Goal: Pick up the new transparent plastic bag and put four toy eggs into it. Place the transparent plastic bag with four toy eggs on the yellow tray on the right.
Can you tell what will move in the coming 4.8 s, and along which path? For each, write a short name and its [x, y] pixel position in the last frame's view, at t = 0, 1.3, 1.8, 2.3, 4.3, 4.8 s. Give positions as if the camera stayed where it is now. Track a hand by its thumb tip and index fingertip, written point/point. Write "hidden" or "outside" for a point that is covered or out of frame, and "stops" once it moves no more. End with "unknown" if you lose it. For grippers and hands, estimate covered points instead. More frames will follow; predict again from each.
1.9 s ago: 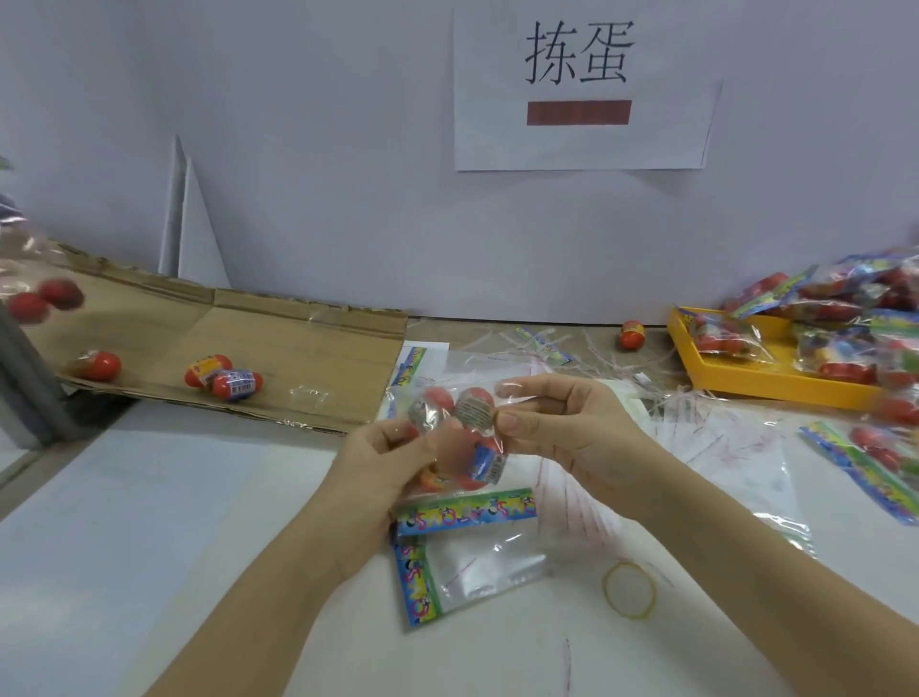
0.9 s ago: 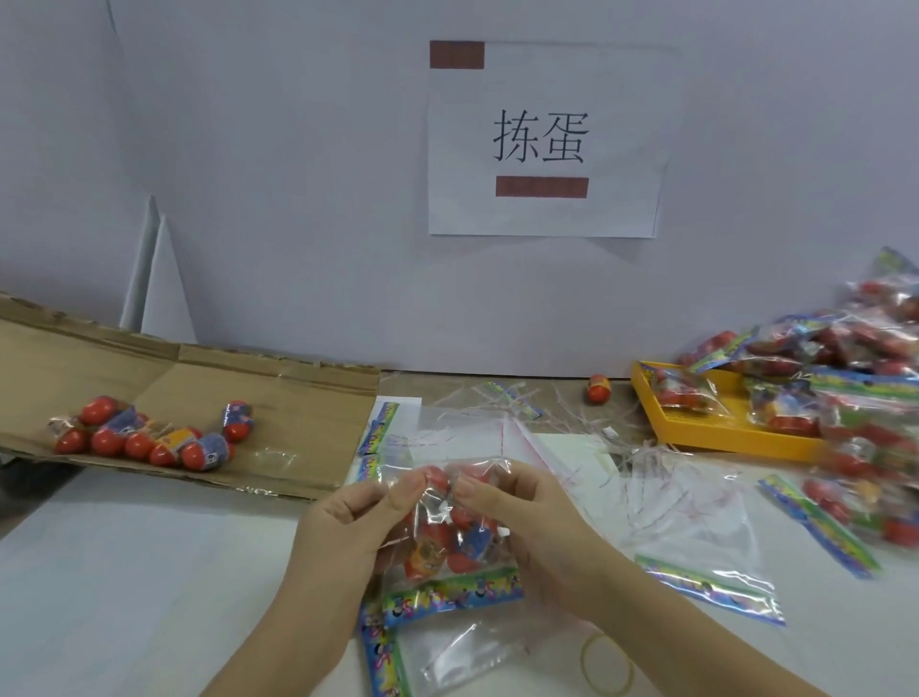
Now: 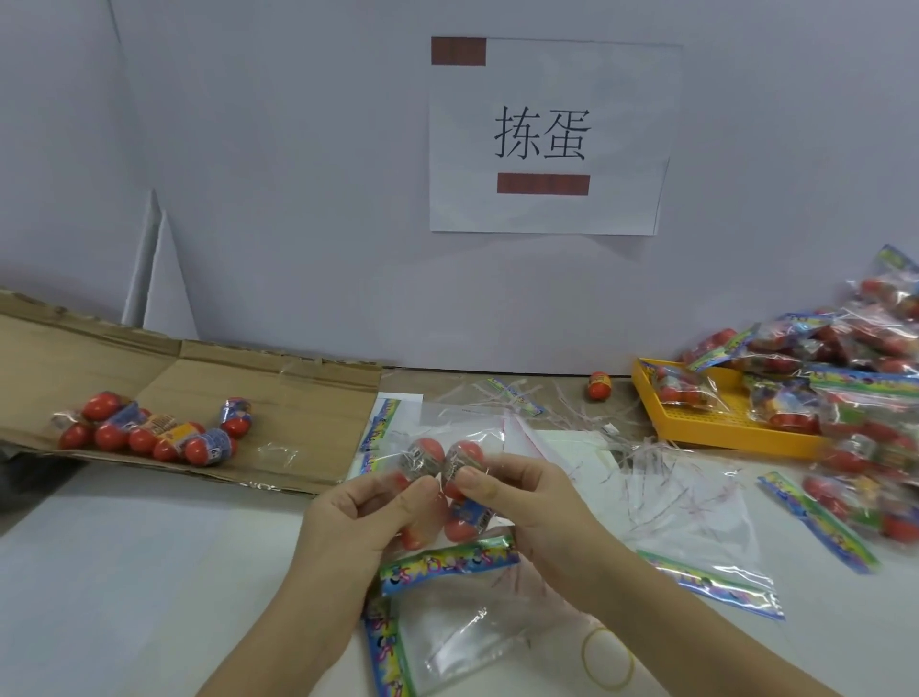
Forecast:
clear plastic bag filled with four toy eggs: [444, 503] [453, 446] [713, 433] hidden hidden hidden
left hand: [438, 506]/[439, 485] [433, 485]/[442, 480] unknown
right hand: [450, 475]/[438, 472] [461, 466]/[458, 445] [739, 421]/[707, 430] [606, 444]/[607, 415] unknown

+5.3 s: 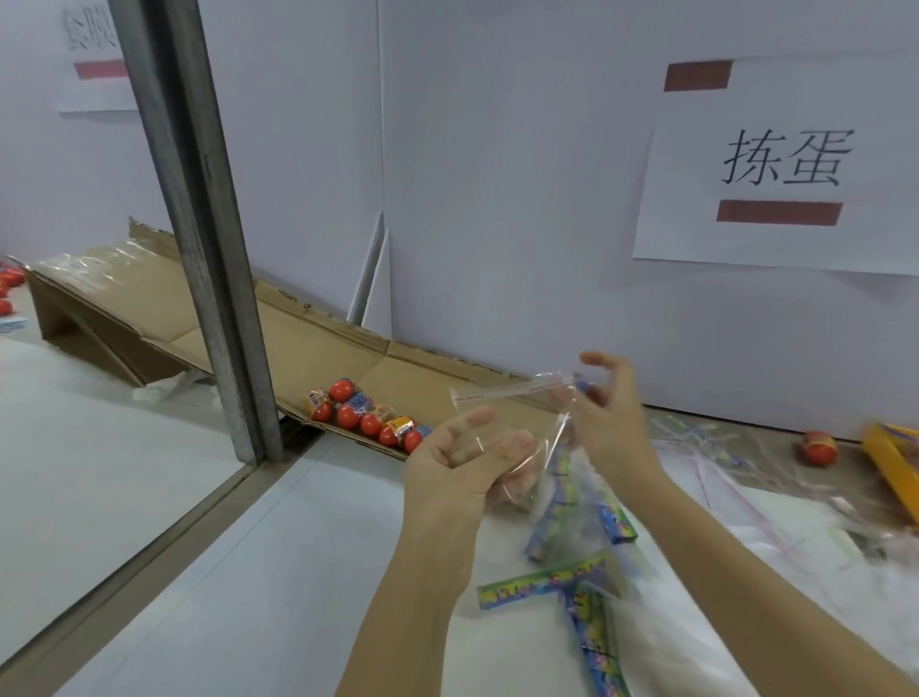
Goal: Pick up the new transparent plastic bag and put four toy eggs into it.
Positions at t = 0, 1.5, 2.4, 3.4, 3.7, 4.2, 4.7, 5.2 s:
clear plastic bag with colorful header: [524, 489] [619, 517] [628, 530] [590, 685] [563, 670] [542, 514] [543, 482] [537, 466]
red toy egg with blue wrapper: [586, 389] [624, 412] [606, 440] [622, 566] [604, 588] [549, 505] [575, 455] [557, 467]
left hand: [530, 449]/[498, 411] [636, 482]/[634, 452] [632, 475]/[638, 483] [651, 530]/[631, 524] [649, 555]/[621, 542] [570, 473]/[613, 472] [473, 439]/[557, 458] [554, 439]/[573, 431]
right hand: [550, 374]/[569, 366] [610, 388]/[599, 409] [596, 430]/[594, 431] [647, 555]/[592, 526] [630, 589]/[592, 556] [585, 548]/[583, 521] [590, 476]/[595, 443] [585, 474]/[583, 454]

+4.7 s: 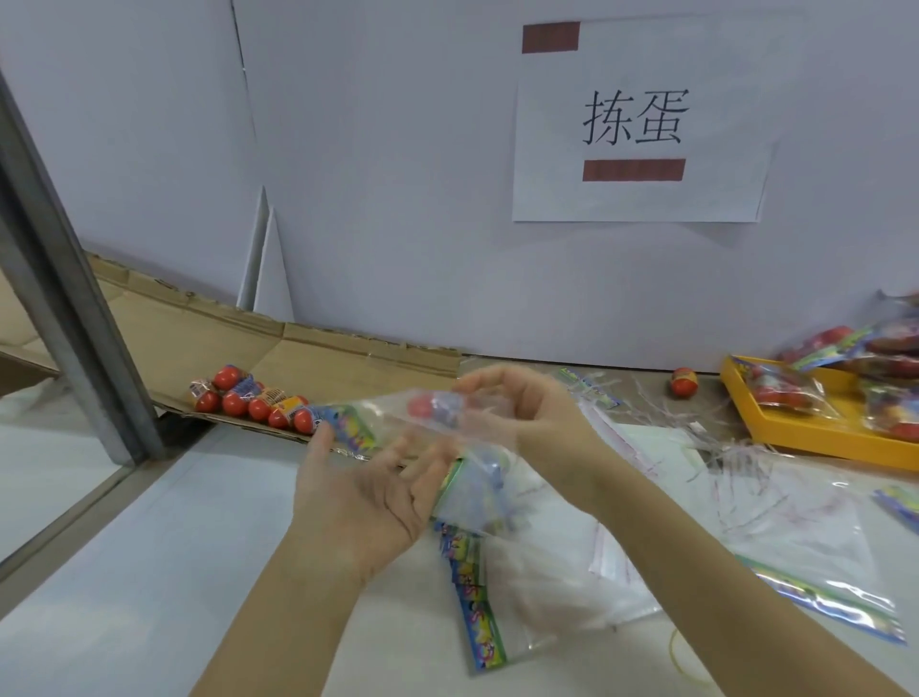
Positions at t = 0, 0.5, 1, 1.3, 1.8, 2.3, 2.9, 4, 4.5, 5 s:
clear plastic bag with colorful header: [409, 438] [392, 423] [399, 435] [379, 417] [378, 422] [374, 408] [396, 401] [303, 415] [314, 412] [353, 422]
red toy egg with blue wrapper: [437, 410] [420, 423] [417, 440] [399, 432] [403, 449] [396, 449] [393, 426] [253, 433] [277, 432] [338, 440]
red toy egg with blue wrapper: [309, 420] [309, 420] [309, 420] [309, 420] [309, 420] [309, 420] [309, 420] hidden [392, 363] [452, 367]
left hand: [351, 408]/[435, 417] [411, 396]/[430, 387] [402, 388]/[431, 385] [371, 390]/[399, 382] [381, 392]/[410, 388] [391, 389]/[416, 385] [367, 373]/[433, 396] [237, 382]/[253, 390] [259, 371]/[280, 372] [328, 381]/[351, 381]
right hand: [449, 427]/[450, 396] [445, 426]/[441, 407] [442, 445]/[429, 401] [465, 439]/[451, 436] [416, 455]/[418, 434] [405, 458]/[408, 437] [418, 438]/[423, 444] [371, 409]/[341, 382] [380, 366]/[392, 352] [440, 402]/[450, 332]

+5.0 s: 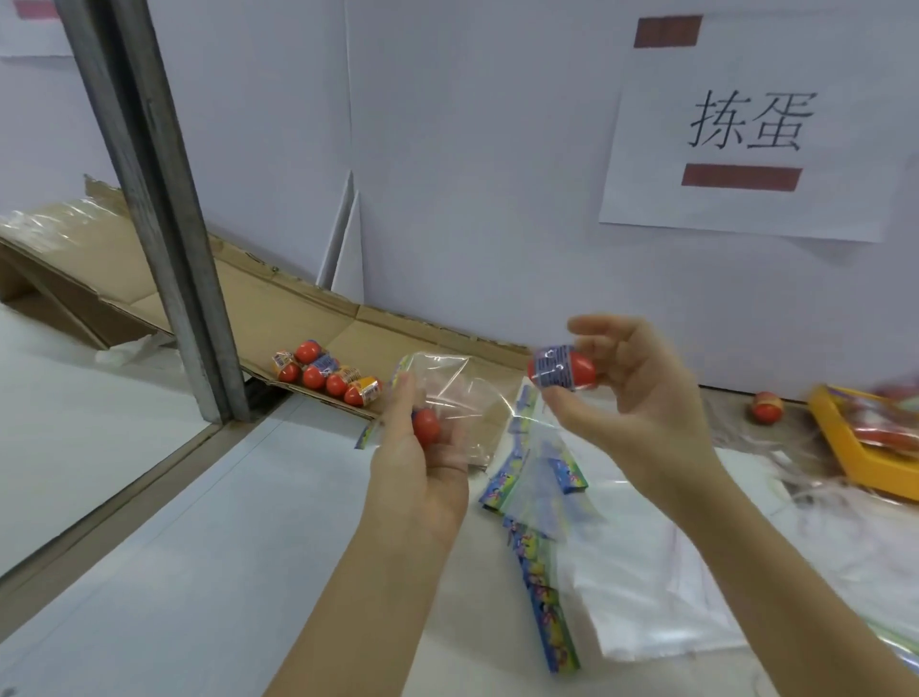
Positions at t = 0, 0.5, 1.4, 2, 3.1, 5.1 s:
clear plastic bag with colorful header: [438, 410] [465, 417] [463, 411] [463, 412] [465, 410] [398, 393]
red toy egg with blue wrapper: [422, 425] [439, 433] [459, 440] [427, 433] [423, 429] [345, 405]
red toy egg with blue wrapper: [563, 368] [569, 440] [486, 408] [460, 402] [463, 397] [347, 372]
left hand: [419, 367]/[438, 369] [438, 373]/[452, 375] [468, 380]/[498, 382] [474, 387]/[483, 383] [445, 377]/[479, 380] [327, 359]/[349, 352]
right hand: [541, 401]/[559, 332] [559, 475]/[530, 409] [491, 416]/[492, 393] [517, 427]/[487, 409] [507, 441]/[470, 421] [428, 381]/[425, 379]

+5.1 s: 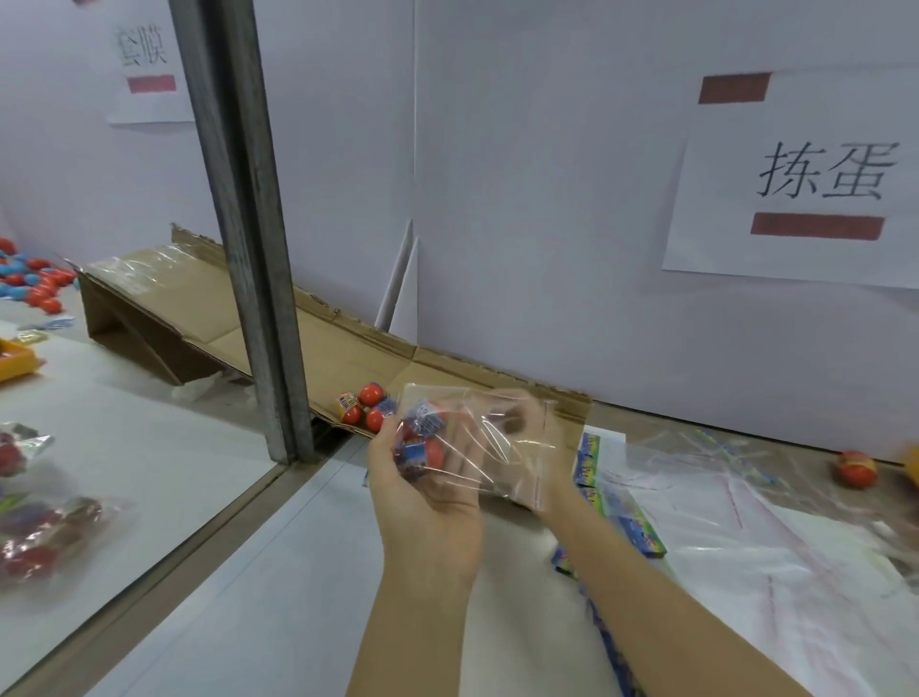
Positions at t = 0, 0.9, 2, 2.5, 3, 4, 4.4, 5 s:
clear plastic bag with colorful header: [471, 446] [510, 450] [457, 476] [469, 476] [483, 467] [411, 464] [385, 463] [442, 458]
red toy egg with blue wrapper: [419, 456] [479, 469] [417, 496] [444, 496] hidden hidden [356, 490] [415, 484]
red toy egg with blue wrapper: [421, 423] [488, 430] [428, 462] [449, 469] [465, 455] [387, 455] [359, 455] [424, 447]
red toy egg with yellow wrapper: hidden [525, 473] [462, 510] [487, 514] [496, 519] [428, 493] [404, 484] [463, 495]
red toy egg with orange wrapper: [406, 429] [406, 429] [406, 429] [406, 429] [406, 429] [406, 421] [481, 433] [487, 470]
left hand: [403, 410]/[423, 401] [467, 417]/[517, 410] [394, 486]/[445, 457] [402, 462]/[469, 449] [429, 429]/[494, 445] unknown
right hand: [492, 429]/[492, 428] [539, 498]/[539, 470] [508, 560]/[479, 534] [516, 529]/[475, 461] [516, 542]/[468, 484] [408, 438]/[392, 413] [468, 440]/[468, 402] [477, 476]/[493, 459]

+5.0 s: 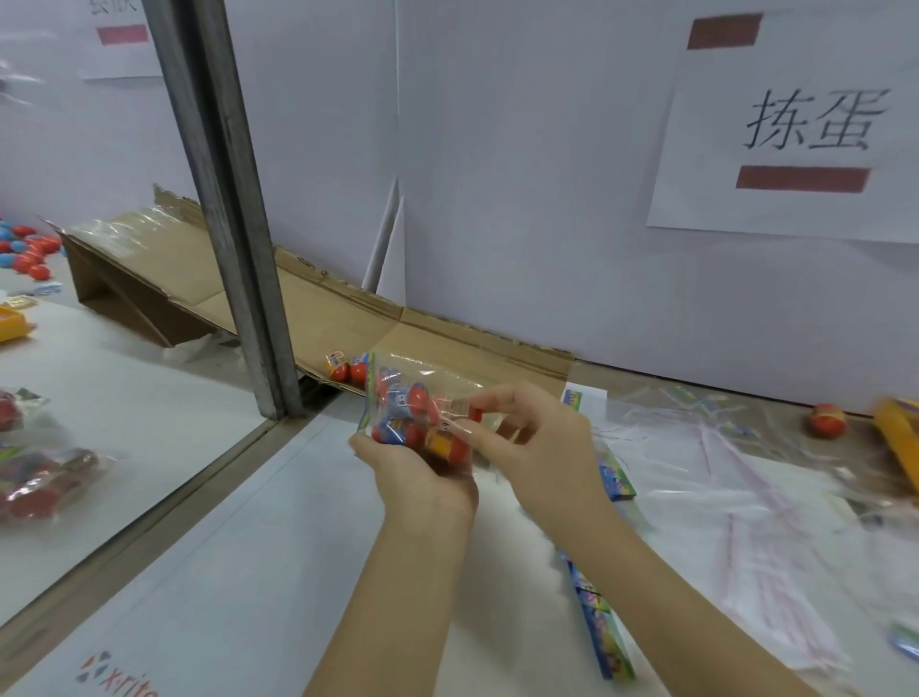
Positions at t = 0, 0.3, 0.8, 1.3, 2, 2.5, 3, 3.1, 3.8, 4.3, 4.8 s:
clear plastic bag with colorful header: [424, 410] [426, 408] [427, 403] [411, 412] [422, 408] [433, 403] [443, 406] [443, 406] [526, 426] [587, 386] [585, 433]
red toy egg with blue wrapper: [398, 434] [387, 431] [386, 429] [357, 441] [380, 432] [391, 428] [402, 429] [400, 428] [500, 421] [593, 414] [602, 460]
red toy egg with blue wrapper: [406, 400] [405, 396] [409, 392] [369, 404] [390, 394] [412, 392] [424, 393] [424, 394] [511, 405] [556, 409] [561, 460]
red toy egg with yellow wrapper: [447, 447] [451, 449] [452, 448] [418, 439] [441, 438] [458, 444] [465, 444] [463, 443] [511, 451] [611, 373] [596, 409]
red toy egg with orange wrapper: [459, 412] [444, 417] [450, 407] [544, 367] [491, 417] [466, 407] [461, 406] [459, 406] [537, 421] [573, 361] [560, 395]
left hand: [361, 424]/[417, 394] [380, 381]/[431, 381] [401, 372]/[438, 380] [345, 381]/[386, 388] [372, 378]/[423, 376] [395, 374]/[428, 371] [413, 373]/[449, 376] [412, 372]/[449, 373] [513, 378]/[533, 398] [522, 366]/[563, 413] [553, 380]/[548, 351]
right hand: [453, 422]/[468, 404] [462, 423]/[450, 403] [447, 422]/[454, 397] [534, 362]/[533, 350] [465, 411]/[465, 397] [478, 417]/[462, 387] [477, 418]/[473, 396] [477, 414]/[469, 395] [572, 448]/[546, 376] [631, 365]/[645, 376] [607, 380]/[619, 392]

